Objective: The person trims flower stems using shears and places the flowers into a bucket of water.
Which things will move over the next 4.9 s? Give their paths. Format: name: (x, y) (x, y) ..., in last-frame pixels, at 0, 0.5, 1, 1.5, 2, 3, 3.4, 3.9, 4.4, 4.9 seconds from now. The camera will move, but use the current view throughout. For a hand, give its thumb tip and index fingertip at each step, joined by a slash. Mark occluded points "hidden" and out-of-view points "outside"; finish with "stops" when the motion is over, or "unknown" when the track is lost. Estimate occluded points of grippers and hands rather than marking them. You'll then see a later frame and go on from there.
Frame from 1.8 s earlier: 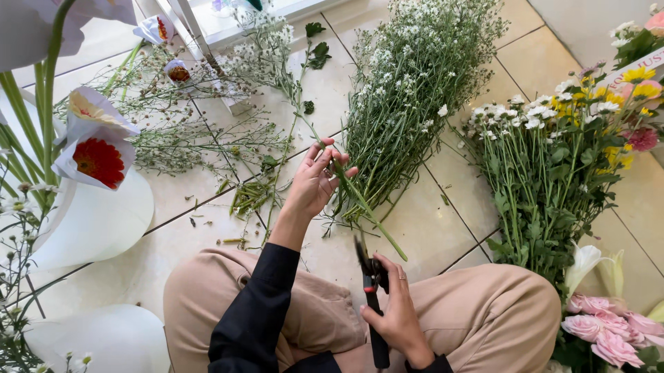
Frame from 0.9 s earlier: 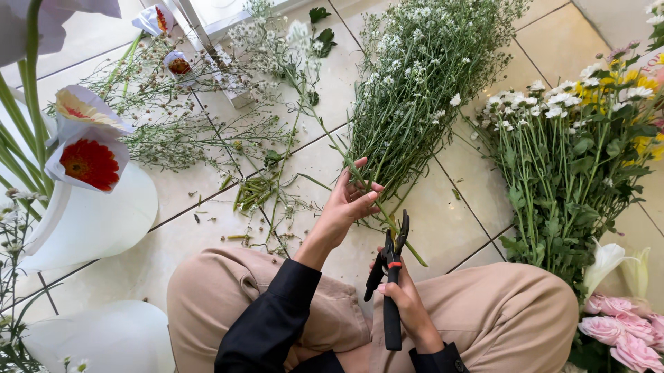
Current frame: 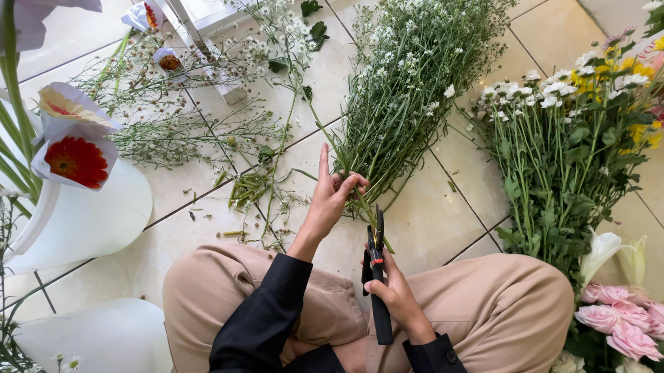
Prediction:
black pruning shears: (377, 261) (376, 268) (379, 266) (377, 267) (376, 264) (371, 268) (383, 260) (397, 247) (389, 253) (389, 253)
white aster stem with open blooms: (310, 108) (312, 110) (312, 111) (311, 110) (309, 112) (315, 106) (312, 105) (321, 98) (410, 65) (528, 139)
left hand: (355, 183)/(324, 150) (355, 181)/(357, 174) (356, 182)/(357, 177) (357, 184)/(356, 179) (353, 181)/(353, 178) (351, 183)/(353, 181) (346, 181)/(347, 178) (350, 185)/(355, 178) (372, 220)/(374, 212) (370, 220)/(375, 212)
right hand: (368, 289)/(365, 254) (373, 298)/(362, 258) (372, 286)/(368, 254) (369, 286)/(366, 267) (372, 293)/(360, 254) (364, 283)/(370, 276) (374, 285)/(375, 247) (382, 261)/(420, 238) (391, 234)/(396, 219) (409, 207)/(408, 200)

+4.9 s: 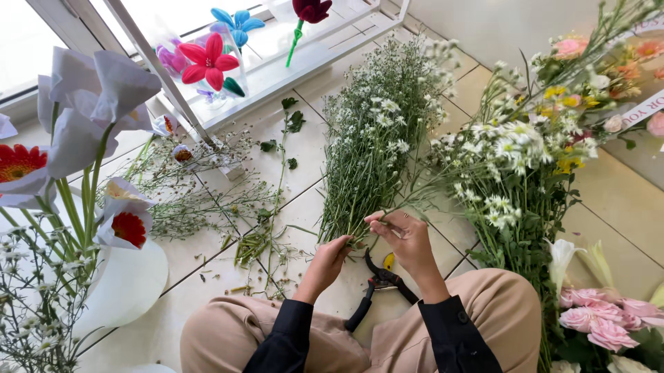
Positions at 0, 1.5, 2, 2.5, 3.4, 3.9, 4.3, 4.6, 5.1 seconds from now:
white aster stem with open blooms: (456, 171) (192, 294) (184, 308) (177, 319) (121, 301) (98, 270) stops
left hand: (353, 253)/(357, 246) (336, 273)/(334, 267) (335, 271)/(336, 264) (336, 272)/(337, 265) (332, 274)/(334, 269) (332, 272)/(333, 266) (322, 264)/(325, 256) (323, 258)/(328, 256) (328, 253)/(332, 250)
right hand: (373, 230)/(372, 225) outside unknown

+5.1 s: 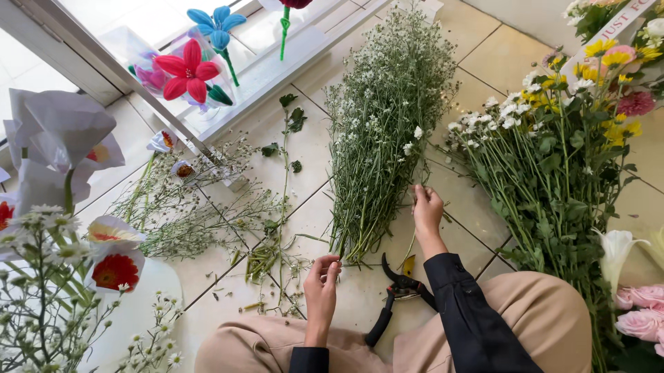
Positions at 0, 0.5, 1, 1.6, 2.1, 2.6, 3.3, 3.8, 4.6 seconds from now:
thin aster stem with green buds: (441, 130) (451, 102) (354, 103) (288, 171) (317, 142) (330, 139) (267, 180) (270, 184) (278, 180)
left hand: (335, 269)/(341, 265) (334, 271)/(339, 266) (336, 270)/(340, 265) (350, 278)/(353, 277) (353, 279)/(352, 276) (349, 279)/(352, 273) (344, 275)/(351, 272) (349, 276)/(353, 269) (342, 246)/(344, 240)
right hand: (421, 192)/(413, 198) (448, 175)/(435, 174) (386, 214)/(373, 212) (356, 277)/(345, 264) (359, 276)/(350, 262) (358, 277)/(350, 270) (346, 289)/(342, 283) (353, 294)/(358, 281) (384, 319)/(427, 284)

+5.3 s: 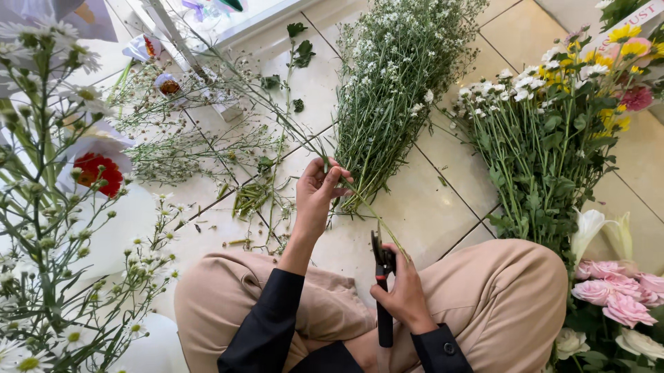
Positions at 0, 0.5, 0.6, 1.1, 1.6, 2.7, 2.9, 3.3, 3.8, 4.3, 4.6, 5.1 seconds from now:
black pruning shears: (382, 276) (387, 267) (385, 267) (376, 268) (371, 273) (373, 277) (372, 276) (370, 280) (368, 273) stops
thin aster stem with green buds: (280, 114) (277, 115) (279, 110) (309, 115) (313, 113) (316, 115) (316, 116) (299, 116) (316, 116) stops
left hand: (339, 175)/(338, 172) (334, 176)/(333, 173) (331, 176)/(332, 171) (331, 174)/(333, 165) (328, 173)/(331, 163) (327, 175)/(330, 165) (326, 174)/(328, 163) (316, 173)/(321, 162) (326, 175)/(329, 165) stops
right hand: (378, 292)/(385, 253) (382, 281)/(384, 245) (380, 282)/(378, 251) (373, 285)/(367, 259) (370, 288)/(362, 274) (377, 296)/(355, 275) (374, 298)/(358, 282) (370, 310)/(360, 288) (368, 298)/(355, 276) (364, 294)/(351, 267) (366, 290)/(354, 266) (362, 290)/(353, 274)

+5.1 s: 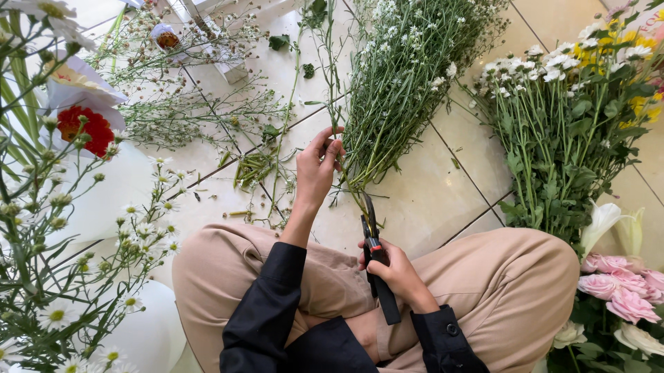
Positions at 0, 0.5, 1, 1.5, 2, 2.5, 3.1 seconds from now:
black pruning shears: (375, 249) (371, 250) (376, 251) (390, 234) (396, 226) (385, 235) (385, 235)
thin aster stem with green buds: (331, 81) (334, 82) (301, 76) (319, 75) (344, 86) (510, 134) (553, 179)
left hand: (339, 146)/(344, 135) (340, 147)/(345, 135) (314, 138)/(319, 125) (322, 141)/(330, 127) (337, 155)/(345, 141) (362, 179)/(367, 171) (360, 181)/(364, 174)
right hand: (367, 270)/(358, 253) (365, 266)/(364, 257) (365, 266)/(360, 262) (382, 252)/(401, 217) (386, 241)/(418, 217) (388, 191)/(399, 171) (393, 182)/(396, 201)

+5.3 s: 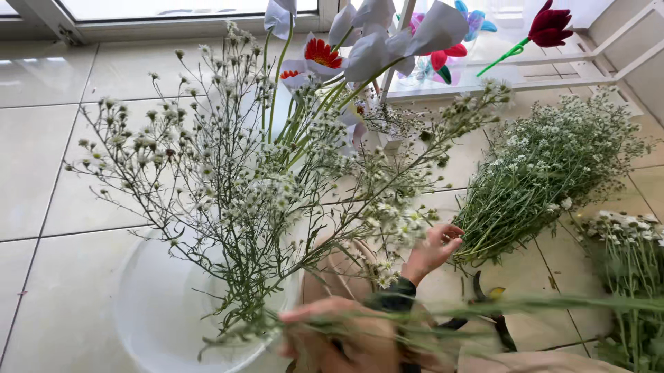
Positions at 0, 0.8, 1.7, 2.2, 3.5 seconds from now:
thin aster stem with green buds: (488, 308) hidden (414, 237) stops
left hand: (464, 247)/(463, 241) (179, 343)/(198, 338) (284, 188)/(271, 195) (281, 189)/(275, 180) (272, 192)/(269, 185)
right hand: (301, 317)/(293, 299) (467, 223)/(452, 221) (295, 173)/(304, 166) (279, 181)/(288, 175) (316, 145)/(327, 145)

